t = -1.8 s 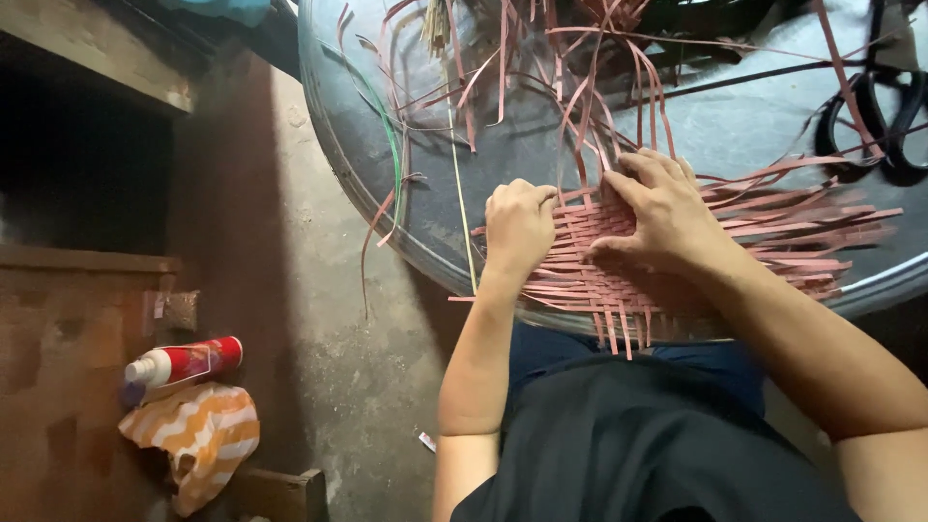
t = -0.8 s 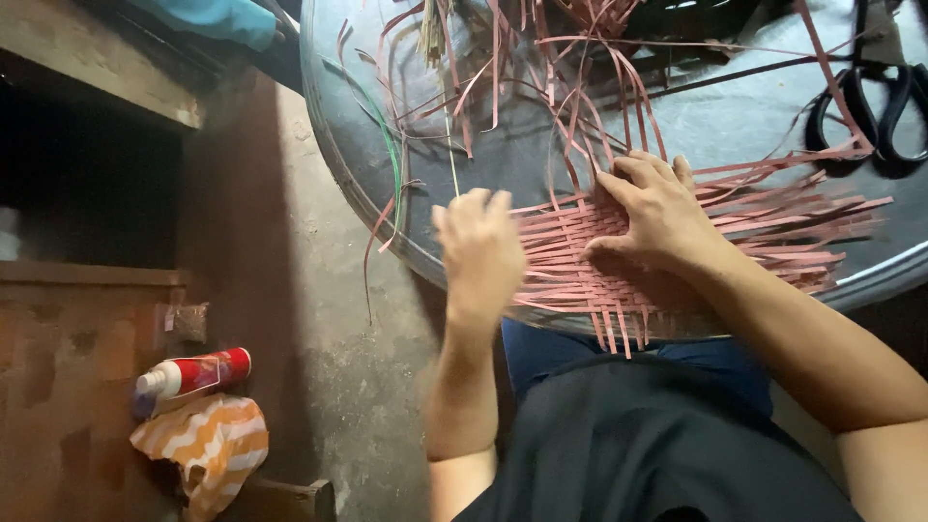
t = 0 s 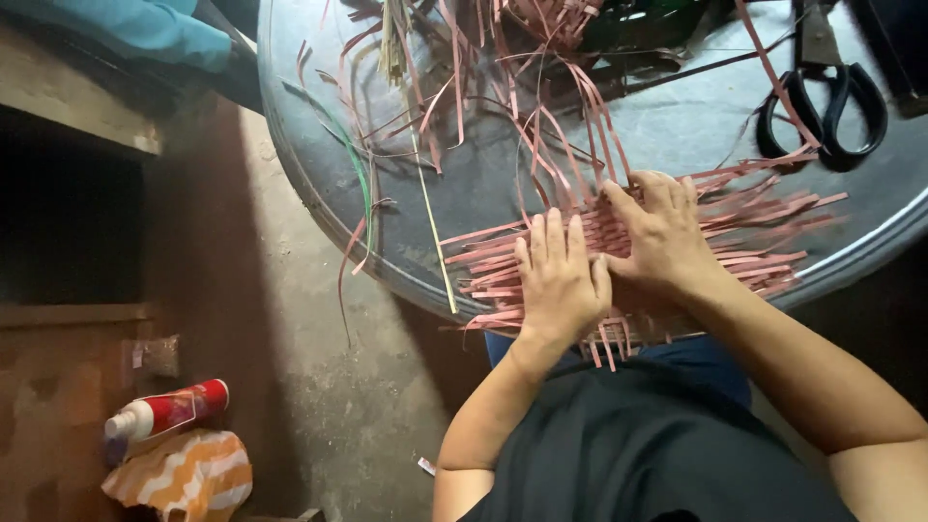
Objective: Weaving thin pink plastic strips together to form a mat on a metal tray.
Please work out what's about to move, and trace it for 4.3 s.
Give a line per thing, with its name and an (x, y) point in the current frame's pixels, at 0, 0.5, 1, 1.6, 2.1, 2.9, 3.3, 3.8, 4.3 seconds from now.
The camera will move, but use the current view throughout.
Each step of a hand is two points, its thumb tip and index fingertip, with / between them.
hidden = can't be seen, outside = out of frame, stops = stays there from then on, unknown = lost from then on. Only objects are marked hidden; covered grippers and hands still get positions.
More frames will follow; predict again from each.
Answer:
left hand: (601, 260)/(576, 217) (578, 246)/(576, 209) (581, 245)/(567, 210) (579, 247)/(571, 207) (580, 247)/(577, 217) (557, 259)/(541, 236) (557, 264)/(539, 246) (562, 267)/(556, 245) (565, 267)/(548, 239)
right hand: (598, 261)/(608, 186) (582, 261)/(600, 193) (590, 264)/(601, 197) (584, 263)/(603, 203) (579, 260)/(608, 208) (578, 257)/(591, 210) (562, 242)/(549, 223) (563, 234)/(554, 217) (566, 240)/(534, 212)

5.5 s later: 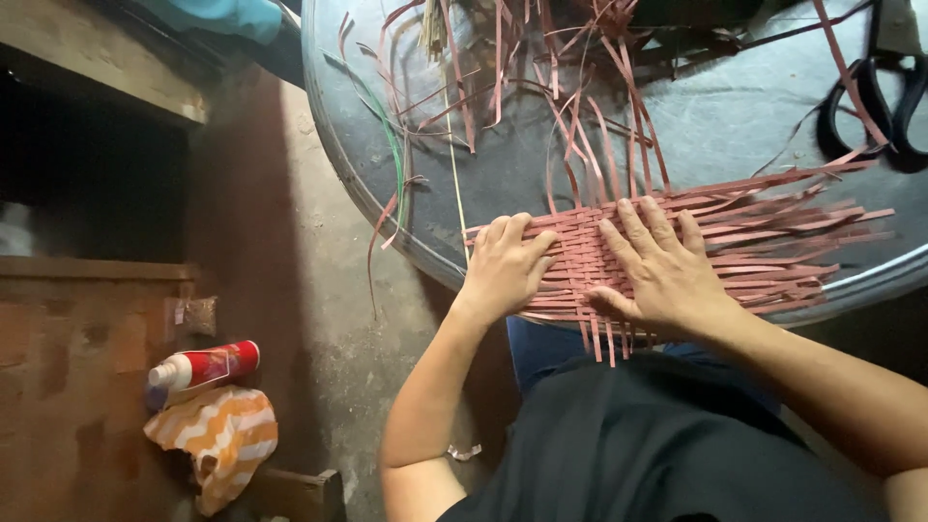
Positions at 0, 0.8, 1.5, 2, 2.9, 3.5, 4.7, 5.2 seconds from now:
thin pink plastic strip: hidden hidden hidden hidden hidden (558, 158) (328, 161) (631, 253)
left hand: (555, 260)/(552, 238) (561, 262)/(554, 239) (566, 272)/(563, 239) (573, 281)/(563, 235) (586, 302)/(579, 239) (542, 225)/(551, 200) (260, 310)/(236, 320) (450, 269)/(425, 290)
right hand: (595, 296)/(606, 225) (596, 298)/(604, 227) (596, 296)/(605, 226) (593, 299)/(606, 227) (593, 318)/(604, 232) (596, 324)/(610, 232) (652, 269)/(661, 216) (687, 300)/(695, 245)

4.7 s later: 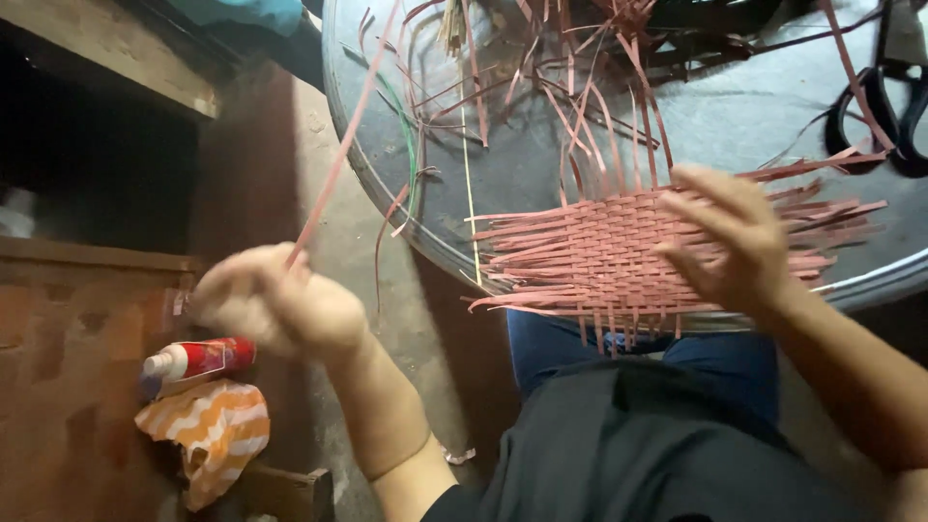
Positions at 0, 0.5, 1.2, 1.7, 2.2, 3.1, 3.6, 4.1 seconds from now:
thin pink plastic strip: (352, 128) (636, 221) (755, 125) (722, 143) (761, 145) (773, 117) (780, 101) (762, 57)
left hand: (279, 266)/(257, 271) (462, 235)/(439, 251) (619, 174)/(622, 169) (636, 170)/(633, 166) (645, 175)/(643, 165) (657, 175)/(661, 161) (650, 183)/(660, 162) (633, 161)/(640, 154)
right hand: (654, 253)/(664, 201) (688, 267)/(697, 216) (792, 144)/(773, 126) (707, 139)/(696, 133) (718, 129)/(710, 122) unknown

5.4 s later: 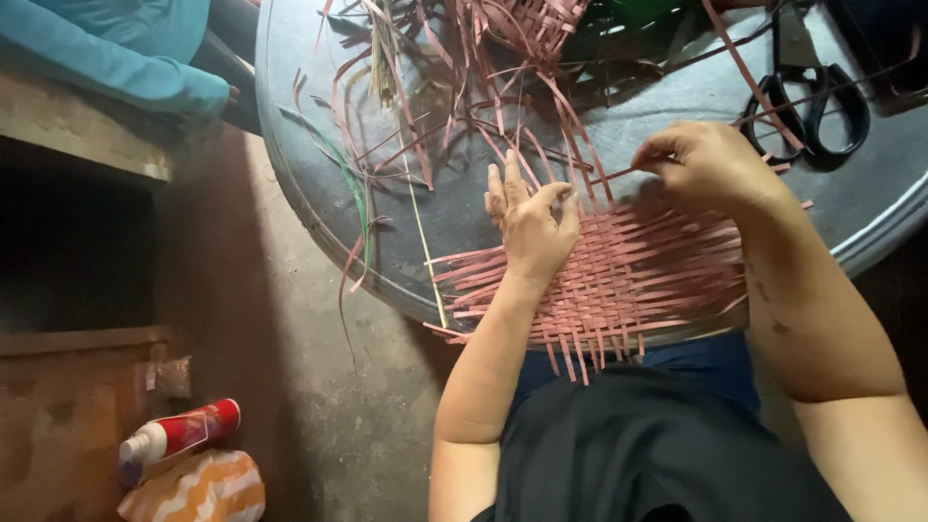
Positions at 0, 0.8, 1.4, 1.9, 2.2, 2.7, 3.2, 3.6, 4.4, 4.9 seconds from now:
thin pink plastic strip: (732, 126) (725, 146) (734, 151) (730, 144) (730, 142) (733, 141) (733, 141) (734, 143) (698, 127) (702, 137)
left hand: (573, 199)/(571, 191) (576, 206)/(581, 198) (570, 216)/(585, 204) (562, 199)/(581, 182) (564, 203)/(573, 190) (555, 199)/(559, 192) (570, 204)/(572, 190) (571, 196)/(573, 198) (550, 197)/(549, 199) (546, 192)/(544, 191)
right hand: (655, 166)/(636, 165) (635, 173)/(634, 177) (633, 176)/(633, 177) (634, 180)/(621, 177) (643, 176)/(624, 176) (652, 178)/(631, 179) (652, 177)/(632, 180) (641, 174)/(629, 175) (582, 185)/(572, 177) (579, 193)/(576, 189)

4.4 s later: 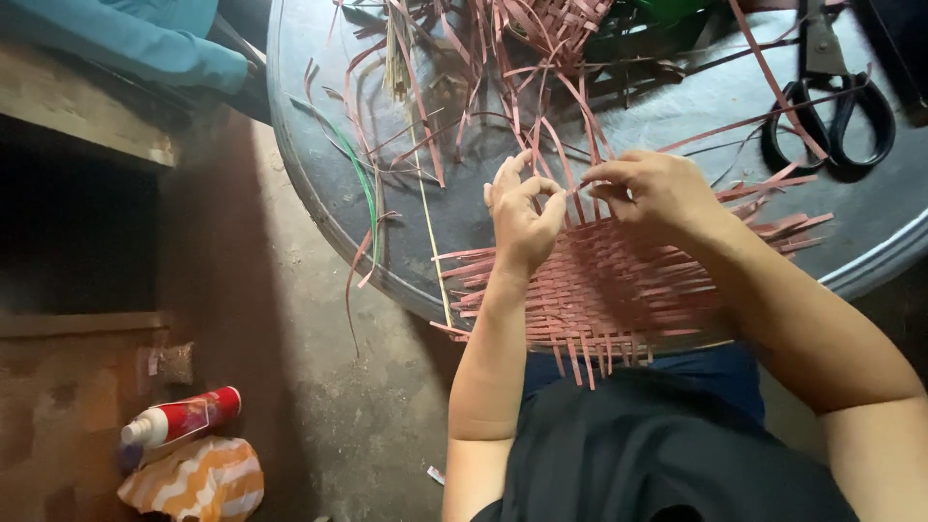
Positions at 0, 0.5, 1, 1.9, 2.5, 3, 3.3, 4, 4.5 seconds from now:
thin pink plastic strip: (718, 132) (721, 142) (721, 144) (721, 148) (721, 162) (723, 173) (716, 171) (712, 172) (702, 165)
left hand: (562, 198)/(561, 199) (558, 192)/(556, 192) (556, 198)/(555, 193) (563, 188)/(552, 199) (557, 202)/(564, 188) (548, 200)/(561, 187) (554, 211)/(553, 196) (554, 209)/(548, 212) (533, 217)/(531, 220)
right hand: (595, 187)/(586, 178) (591, 195)/(588, 191) (590, 194)/(590, 191) (592, 198)/(592, 196) (592, 195)/(592, 194) (593, 197)/(593, 193) (594, 198)/(591, 195) (584, 223)/(583, 184) (595, 197)/(590, 171)

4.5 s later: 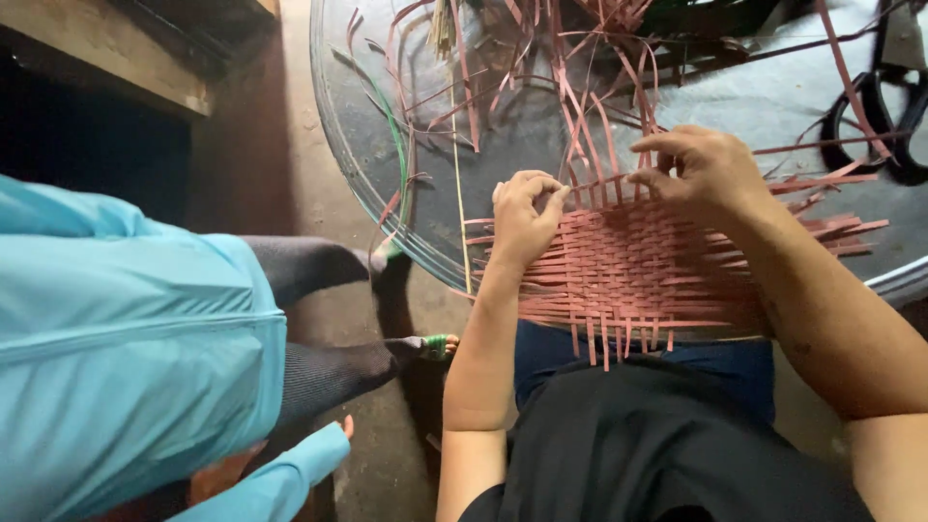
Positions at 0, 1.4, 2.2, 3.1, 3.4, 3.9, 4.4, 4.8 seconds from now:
thin pink plastic strip: (754, 152) (738, 164) (739, 177) (735, 176) (726, 165) (680, 162) (667, 164) (669, 166)
left hand: (567, 192)/(564, 196) (563, 209)/(580, 197) (557, 196)/(569, 194) (553, 185)/(551, 178) (558, 186)/(552, 191) (494, 211)/(491, 215) (568, 236)/(553, 201) (597, 224)/(575, 182)
right hand: (635, 176)/(633, 149) (600, 191)/(595, 192) (590, 186)/(590, 184) (586, 207)/(583, 179) (581, 217)/(585, 178) (586, 233)/(589, 180) (617, 241)/(634, 158) (612, 248)/(634, 165)

